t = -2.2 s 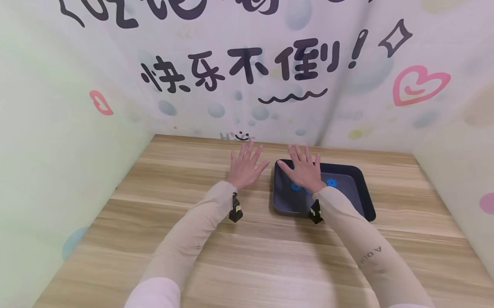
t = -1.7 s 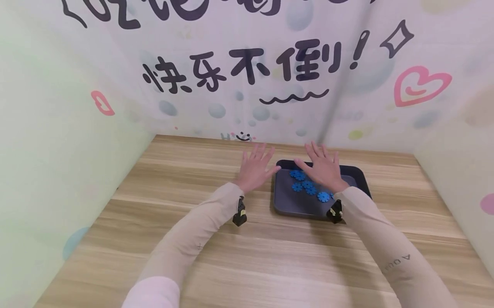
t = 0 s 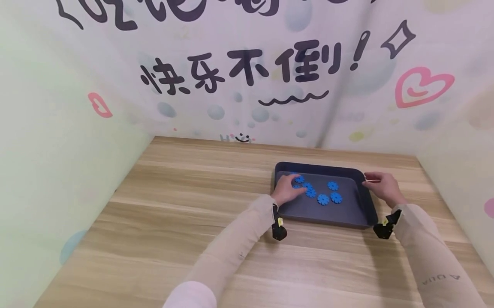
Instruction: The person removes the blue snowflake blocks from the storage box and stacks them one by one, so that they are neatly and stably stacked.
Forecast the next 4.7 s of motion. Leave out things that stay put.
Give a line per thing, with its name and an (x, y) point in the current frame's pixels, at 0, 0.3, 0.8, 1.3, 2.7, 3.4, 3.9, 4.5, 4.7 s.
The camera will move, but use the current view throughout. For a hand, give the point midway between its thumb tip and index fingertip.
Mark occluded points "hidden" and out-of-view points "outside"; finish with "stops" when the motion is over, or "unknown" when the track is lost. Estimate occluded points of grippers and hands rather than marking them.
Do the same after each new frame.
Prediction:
blue snowflake block: (297, 187) (297, 187) (298, 187) (298, 190) (299, 193) (299, 191) (293, 184) (267, 173) (262, 175)
left hand: (302, 181) (301, 183) (300, 187) (300, 189) (301, 194) (301, 191) (295, 186) (269, 174) (265, 174)

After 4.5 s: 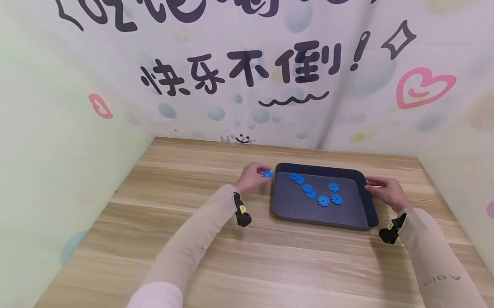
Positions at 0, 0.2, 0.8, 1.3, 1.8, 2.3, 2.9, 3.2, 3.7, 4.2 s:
blue snowflake block: (267, 174) (262, 176) (258, 181) stops
left hand: (269, 175) (265, 175) (260, 181) (261, 182) (261, 182) (260, 181) (278, 176) (296, 180) (308, 185) (310, 185)

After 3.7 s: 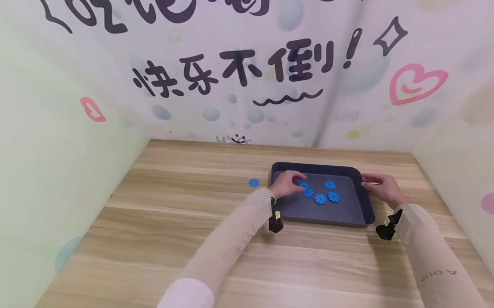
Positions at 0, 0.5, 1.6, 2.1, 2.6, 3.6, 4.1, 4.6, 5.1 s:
blue snowflake block: (304, 186) (304, 186) (303, 187) (302, 188) (301, 189) (300, 185) (286, 180) (264, 176) (255, 179)
left hand: (304, 183) (306, 184) (305, 187) (305, 189) (303, 190) (301, 186) (288, 180) (266, 176) (256, 179)

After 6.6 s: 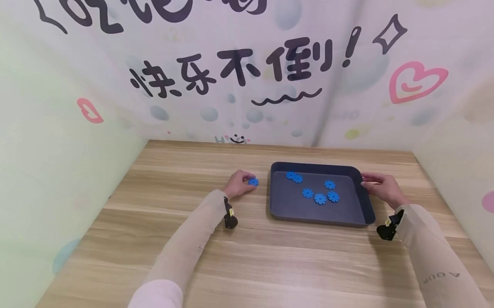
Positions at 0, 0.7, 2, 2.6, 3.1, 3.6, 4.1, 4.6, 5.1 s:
left hand: (255, 182) (255, 182) (301, 185) (310, 191) (310, 192) (311, 195) (309, 194) (308, 194) (301, 189)

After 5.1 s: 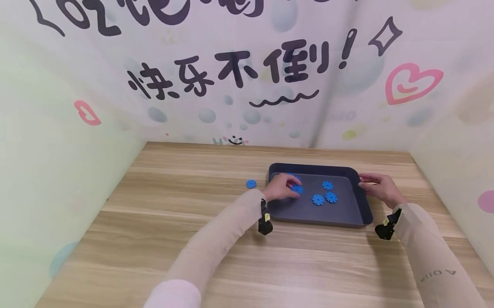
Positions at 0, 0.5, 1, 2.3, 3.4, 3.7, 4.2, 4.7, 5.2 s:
blue snowflake block: (297, 189) (283, 183) (261, 177) (252, 182) stops
left hand: (299, 190) (284, 184) (262, 178) (253, 183) (258, 176) (265, 173) (278, 175) (286, 180) (307, 194)

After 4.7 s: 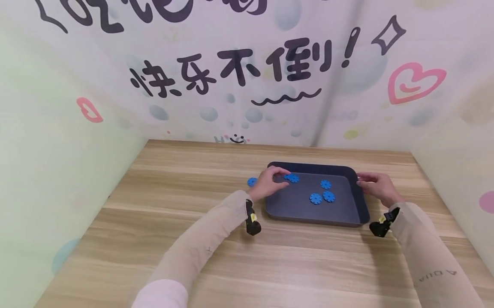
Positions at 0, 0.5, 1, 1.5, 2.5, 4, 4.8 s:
blue snowflake block: (316, 198) (316, 198) (316, 199) (315, 201) (315, 201) (302, 189) (271, 174)
left hand: (288, 179) (309, 193) (319, 201) (317, 202) (315, 202) (303, 189) (272, 174)

